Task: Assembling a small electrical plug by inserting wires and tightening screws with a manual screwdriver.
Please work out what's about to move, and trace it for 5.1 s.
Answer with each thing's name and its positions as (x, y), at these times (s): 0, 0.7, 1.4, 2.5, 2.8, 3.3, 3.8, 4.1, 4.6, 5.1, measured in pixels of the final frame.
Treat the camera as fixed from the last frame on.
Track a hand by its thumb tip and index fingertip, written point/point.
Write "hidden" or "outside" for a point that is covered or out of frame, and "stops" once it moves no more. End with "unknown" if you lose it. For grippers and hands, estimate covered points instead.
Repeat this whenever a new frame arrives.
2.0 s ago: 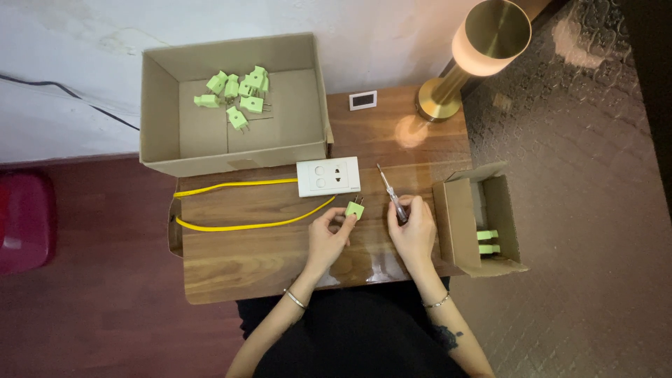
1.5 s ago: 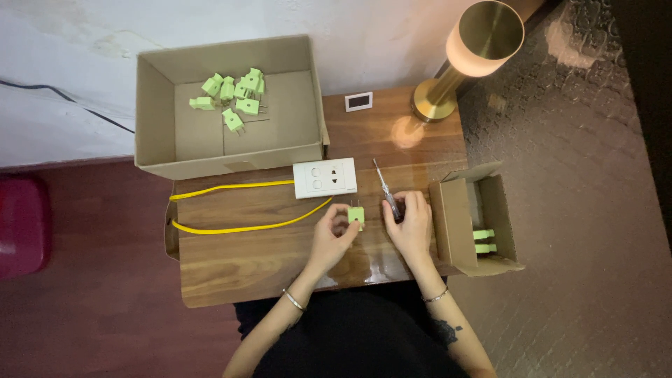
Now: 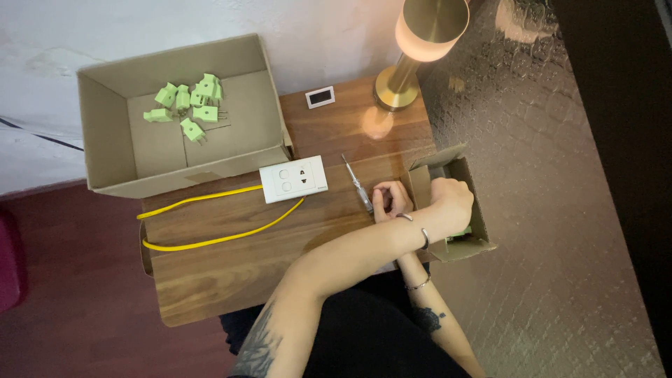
light green two-pin plug: (192, 129) (192, 129) (192, 129) (254, 169) (277, 184) (324, 220) stops
clear-handled screwdriver: (358, 186) (358, 186) (358, 186) (358, 186) (358, 186) (358, 186) (358, 186) (357, 184) (374, 197) (348, 208)
left hand: (453, 215)/(453, 210) (452, 213)/(449, 210) (299, 123)/(293, 126) (200, 142)/(187, 125) (283, 201)/(274, 181) (329, 231)/(320, 216) stops
right hand: (377, 188)/(375, 189) (380, 189)/(377, 190) (371, 191)/(368, 191) (375, 192)/(372, 194) (374, 192)/(371, 195) (372, 192)/(369, 193) (371, 193)/(367, 194) (358, 197)/(364, 191) (360, 203)/(367, 198) (328, 211)/(337, 205)

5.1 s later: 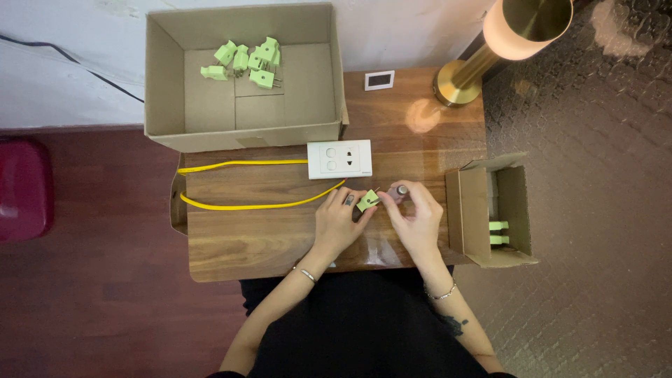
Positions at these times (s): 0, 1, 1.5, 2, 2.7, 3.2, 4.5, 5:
clear-handled screwdriver: (394, 194) (380, 197) (385, 196) (384, 198) (382, 196) (379, 198) (379, 205) (380, 191)
right hand: (380, 193)/(391, 189) (375, 197)/(371, 195) (379, 200)/(376, 191) (388, 197)/(374, 195) (384, 196)/(369, 186) (377, 201)/(371, 196) (362, 212)/(371, 201) (384, 195)/(370, 178)

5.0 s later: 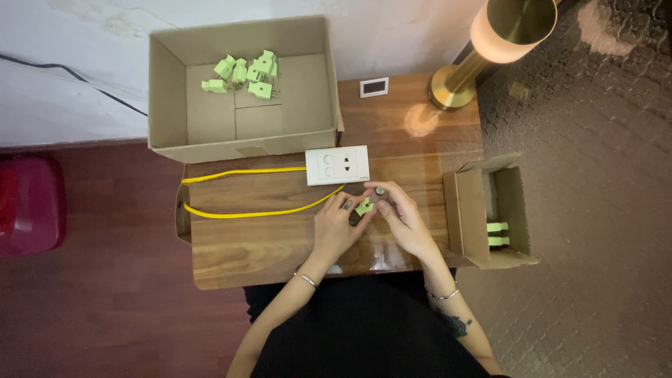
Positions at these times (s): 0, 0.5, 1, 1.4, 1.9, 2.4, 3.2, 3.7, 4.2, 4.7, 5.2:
right hand: (380, 199)/(366, 183) (377, 205)/(369, 198) (364, 212)/(370, 198) (375, 203)/(365, 187) (374, 203)/(369, 197) (366, 211)/(379, 200) (365, 213)/(366, 206) (362, 217)/(366, 199) (376, 204)/(355, 199) (362, 212)/(367, 202) (364, 213)/(365, 184)

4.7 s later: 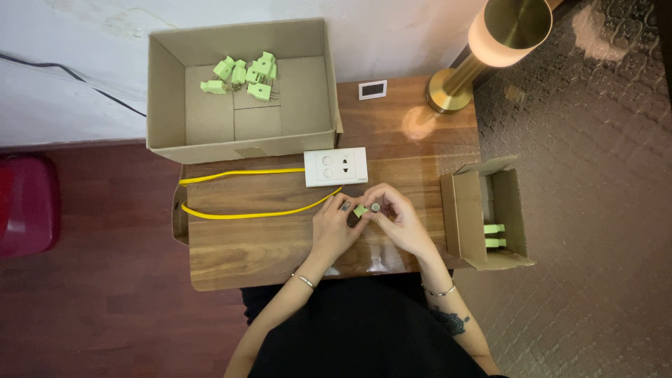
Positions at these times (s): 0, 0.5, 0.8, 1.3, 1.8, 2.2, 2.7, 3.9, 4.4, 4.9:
clear-handled screwdriver: (373, 208) (376, 204) (373, 206) (372, 201) (376, 198) (376, 197) (376, 202) (397, 175) stops
right hand: (361, 213)/(365, 203) (362, 214)/(364, 185) (362, 213)/(364, 204) (365, 212)/(362, 182) (373, 201)/(365, 190) (377, 200)/(367, 183) (369, 207)/(369, 197) (398, 186)/(405, 183) (387, 205)/(384, 199) (394, 201)/(384, 197)

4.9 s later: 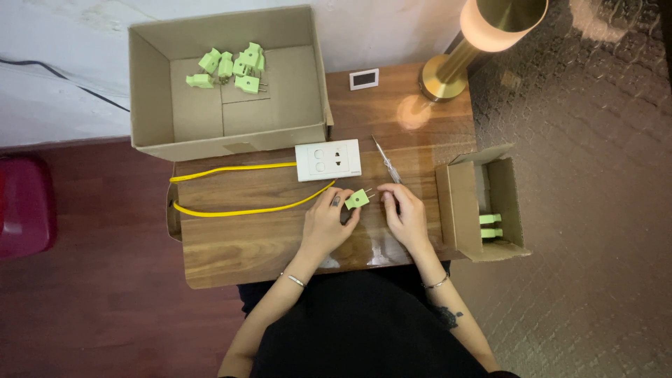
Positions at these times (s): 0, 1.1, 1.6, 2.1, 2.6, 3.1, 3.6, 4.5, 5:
light green plug cover: hidden hidden (366, 197) (365, 193) (363, 195) (364, 193) (363, 193) (375, 180) (375, 180)
left hand: (357, 211)/(351, 196) (354, 224)/(353, 205) stops
right hand: (388, 193)/(377, 189) (363, 219)/(361, 203) (371, 207)/(373, 192) (376, 196)/(370, 189) (373, 200)/(370, 200) (376, 197)/(368, 191) (374, 199)/(367, 193) (378, 199)/(372, 196) (377, 207)/(374, 206)

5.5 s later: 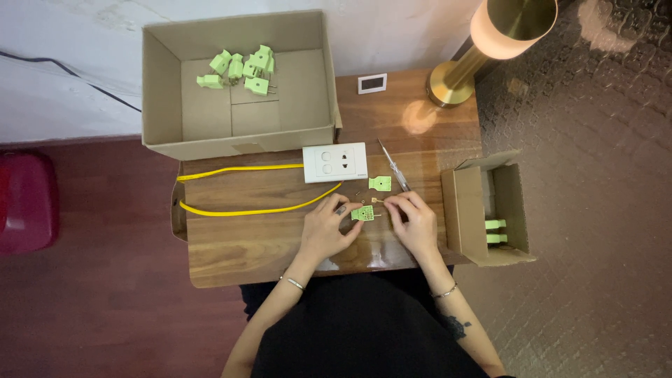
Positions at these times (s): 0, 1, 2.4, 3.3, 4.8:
brass plug pin: (377, 215) (377, 215) (377, 201) stops
left hand: (359, 225)/(360, 210) (359, 225)/(360, 210) (359, 226)/(360, 210) (334, 203)/(339, 196) (343, 215)/(350, 216)
right hand: (387, 203)/(385, 202) (378, 216)/(377, 211) (386, 207)/(384, 205) (372, 221)/(373, 208) (373, 220)/(373, 207)

